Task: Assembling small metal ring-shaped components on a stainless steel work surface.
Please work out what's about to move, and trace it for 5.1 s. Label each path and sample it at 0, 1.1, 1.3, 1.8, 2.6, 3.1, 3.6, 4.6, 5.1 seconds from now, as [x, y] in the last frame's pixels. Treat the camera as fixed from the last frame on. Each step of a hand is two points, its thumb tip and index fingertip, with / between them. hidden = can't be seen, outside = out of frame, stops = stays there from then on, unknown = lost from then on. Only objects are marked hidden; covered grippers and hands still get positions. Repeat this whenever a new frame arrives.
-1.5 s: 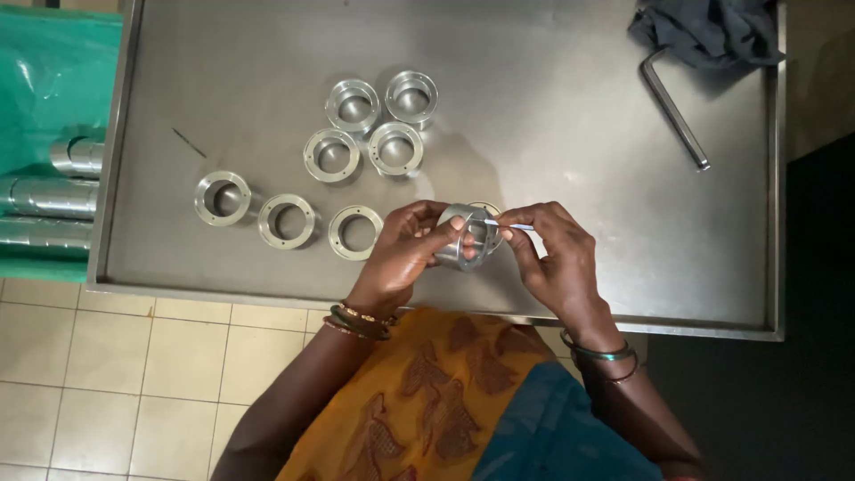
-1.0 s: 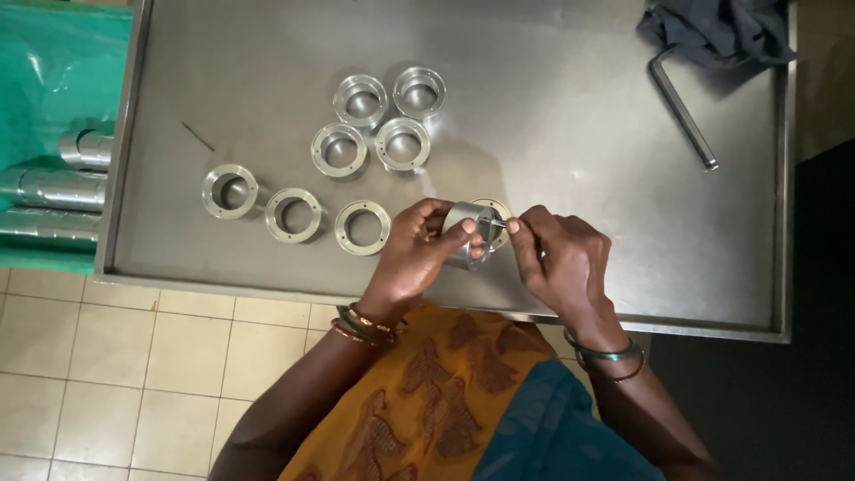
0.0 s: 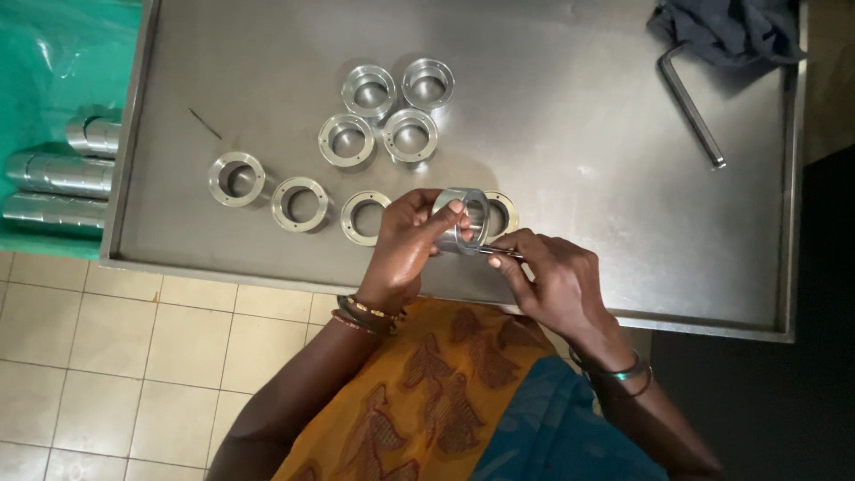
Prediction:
thin metal hand tool: [500, 251] [501, 262] [528, 227] [512, 229] [531, 212] [544, 229] [513, 226] [497, 201] [494, 205]
machined metal ring: [461, 220] [456, 237] [448, 229] [447, 230] [452, 198] [497, 147] [492, 153] stops
machined metal ring: [410, 136] [410, 136] [410, 136] [410, 136] [410, 136] [410, 136] [414, 139] [445, 215] [449, 216]
left hand: [457, 202]/[458, 201] [446, 217]/[455, 223] [434, 201]/[442, 207] [443, 206]/[448, 209] [455, 175]/[456, 178] [498, 134]/[490, 125] [404, 132]/[400, 113] [444, 199]/[447, 192] [449, 200]/[454, 195]
right hand: [497, 256]/[504, 244] [515, 263]/[506, 264] [524, 232]/[524, 222] [510, 231]/[510, 218] [535, 213]/[538, 211] [547, 232]/[550, 225] [510, 230]/[512, 220] [499, 206]/[496, 192] [498, 212]/[493, 198]

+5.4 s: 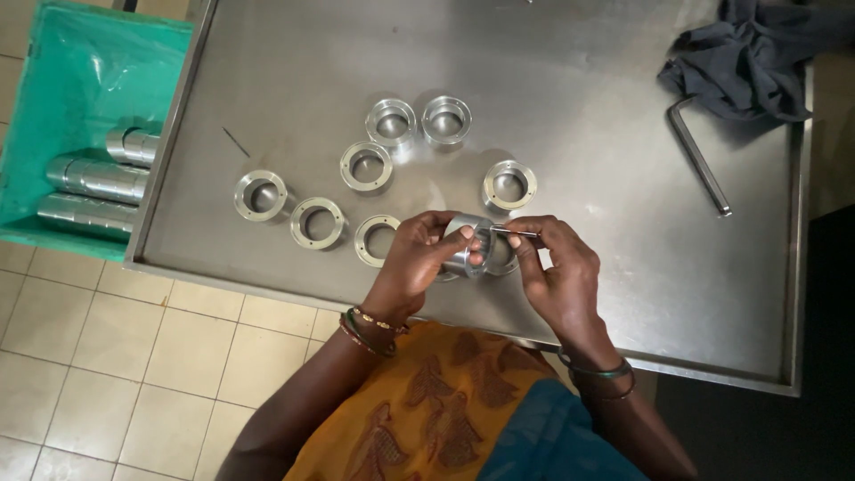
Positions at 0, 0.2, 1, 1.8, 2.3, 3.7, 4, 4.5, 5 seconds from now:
thin metal hand tool: [514, 232] [513, 232] [519, 235] [516, 240] [524, 247] [498, 267] [491, 265] [508, 244] [526, 271]
machined metal ring: [468, 244] [467, 245] [466, 242] [460, 241] [461, 241] [452, 236] [447, 232] [433, 198] [447, 192]
left hand: [468, 228]/[471, 222] [469, 228]/[472, 223] [464, 229]/[466, 217] [453, 220]/[457, 216] [452, 222]/[458, 216] [452, 222]/[452, 207] [456, 220]/[448, 200] [450, 181]/[444, 167] [448, 179]/[443, 161]
right hand: [516, 237]/[513, 225] [514, 239]/[514, 226] [517, 236]/[521, 227] [515, 248]/[524, 231] [523, 250]/[524, 244] [497, 265]/[501, 259] [501, 258]/[510, 265] [509, 246]/[511, 241] [521, 273]/[526, 263]

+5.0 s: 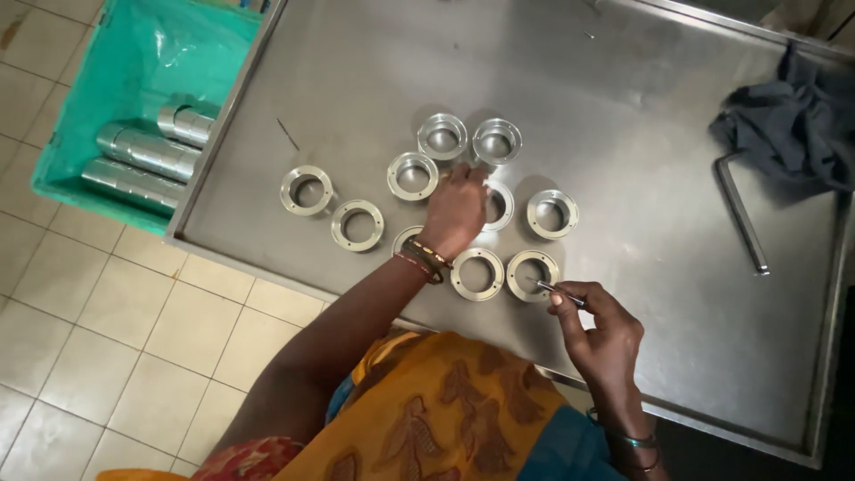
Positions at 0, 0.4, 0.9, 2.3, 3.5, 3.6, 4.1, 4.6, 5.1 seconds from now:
thin metal hand tool: [561, 293] [545, 288] [543, 263] [528, 256] [519, 290] [515, 288] [530, 280] [526, 280] [523, 279]
machined metal ring: [412, 176] [416, 175] [439, 191] [492, 264] [484, 261] [484, 261] [476, 264] [477, 267] [484, 266]
left hand: [486, 193]/[484, 174] [414, 168]/[391, 144] [429, 179]/[429, 173] [498, 267]/[493, 247] [488, 256]/[483, 238] [489, 255]/[484, 237] [461, 243]/[465, 239] [467, 243]/[471, 242] [489, 260]/[484, 242]
right hand: [556, 295]/[561, 285] [542, 291]/[544, 280] [542, 266]/[543, 249] [540, 252]/[545, 272] [516, 294]/[526, 281] [519, 288]/[525, 288] [535, 284]/[530, 276] [525, 282]/[531, 272] [537, 272]/[539, 276]

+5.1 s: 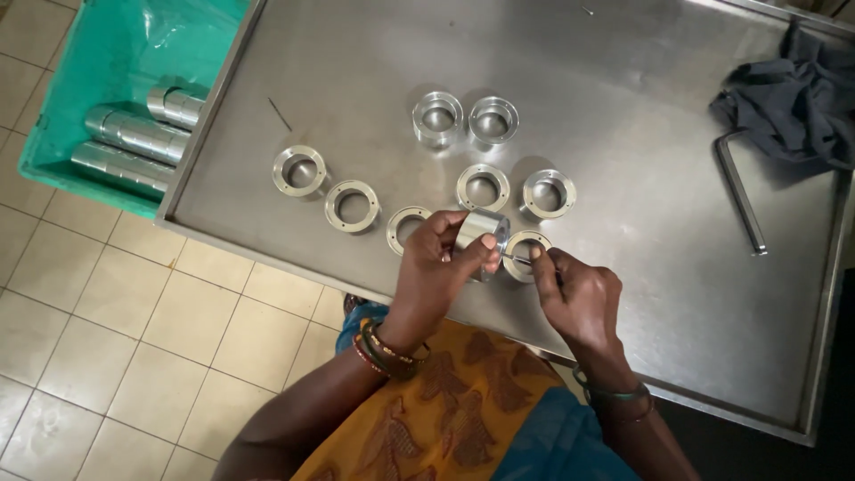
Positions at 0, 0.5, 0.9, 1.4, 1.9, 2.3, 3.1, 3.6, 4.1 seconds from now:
thin metal hand tool: [524, 261] [528, 259] [555, 247] [579, 264] [570, 260] [541, 264] [542, 262] [532, 263] [528, 263]
machined metal ring: [482, 242] [477, 240] [450, 188] [421, 174] [411, 186] stops
machined metal ring: [437, 118] [437, 118] [437, 118] [437, 118] [440, 113] [427, 106] [506, 268] [498, 266] [508, 263]
left hand: [488, 240]/[484, 222] [484, 235]/[478, 218] [455, 174]/[454, 167] [426, 162]/[426, 153] [442, 126]/[413, 105] [440, 101]/[435, 98] [490, 250]/[494, 247] [492, 262]/[488, 250] [502, 268]/[496, 245]
right hand: [538, 252]/[540, 257] [536, 256]/[541, 262] [561, 245]/[562, 239] [579, 264]/[584, 257] [567, 263]/[570, 251] [542, 268]/[544, 257] [540, 268]/[538, 256] [541, 263]/[544, 266] [542, 260]/[534, 283]

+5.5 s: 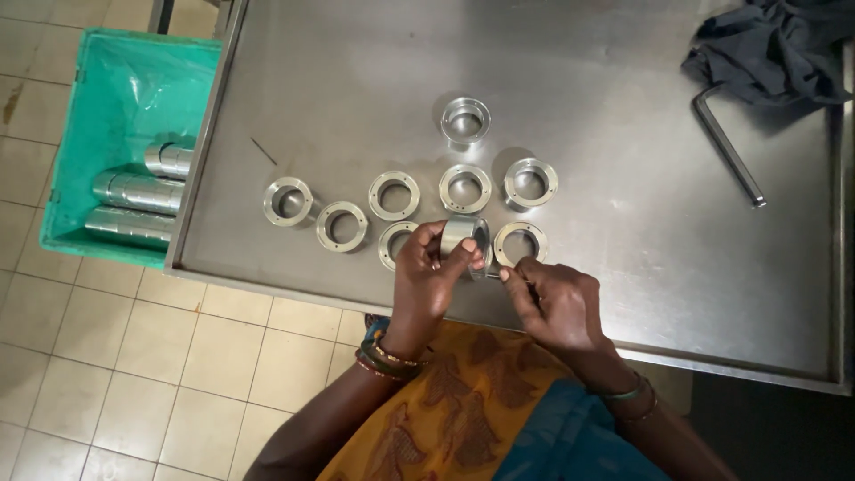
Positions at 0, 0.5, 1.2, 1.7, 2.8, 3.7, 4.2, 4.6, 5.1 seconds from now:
thin metal hand tool: [501, 277] [523, 260] [513, 262] [520, 262] [557, 262] [559, 273] [537, 258] [530, 254] [526, 257]
machined metal ring: [466, 247] [463, 251] [463, 252] [465, 253] [354, 155] stops
machined metal ring: [465, 120] [465, 120] [465, 120] [465, 120] [465, 120] [469, 122] [454, 237] [473, 268] [471, 269]
left hand: [472, 241]/[466, 229] [443, 234]/[453, 234] [461, 243]/[463, 232] [470, 246]/[465, 230] [354, 140]/[355, 146] [462, 117]/[448, 99] [444, 226]/[439, 212] [471, 256]/[469, 244] [474, 258]/[472, 248]
right hand: [505, 272]/[516, 281] [527, 267]/[524, 251] [526, 261]/[535, 273] [525, 266]/[531, 256] [556, 265]/[562, 252] [555, 278]/[561, 269] [534, 262]/[535, 250] [529, 259]/[526, 249] [523, 262]/[531, 250]

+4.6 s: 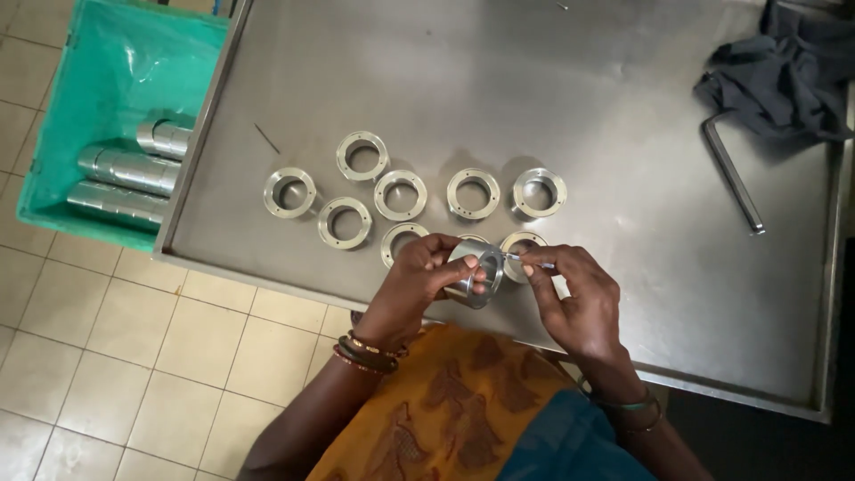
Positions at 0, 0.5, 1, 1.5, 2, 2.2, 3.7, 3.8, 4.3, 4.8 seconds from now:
thin metal hand tool: [530, 261] [527, 263] [521, 265] [513, 288] [505, 295] [501, 292] [503, 279] [505, 277] [525, 248] [507, 124]
machined metal ring: [474, 271] [472, 273] [476, 275] [475, 271] [470, 272] [467, 270] [449, 276] [452, 276] [422, 262] [323, 219]
left hand: [473, 258]/[468, 246] [475, 261]/[471, 251] [484, 273]/[477, 254] [470, 254]/[471, 250] [470, 259]/[468, 250] [473, 262]/[467, 249] [456, 261]/[450, 250] [460, 268]/[449, 249] [411, 235]/[421, 238] [358, 220]/[326, 202]
right hand: [529, 265]/[527, 256] [524, 268]/[532, 256] [526, 263]/[530, 270] [514, 296]/[512, 280] [502, 299]/[509, 288] [509, 292]/[517, 288] [514, 273]/[521, 273] [515, 270]/[520, 275] [521, 241]/[515, 240] [507, 127]/[515, 122]

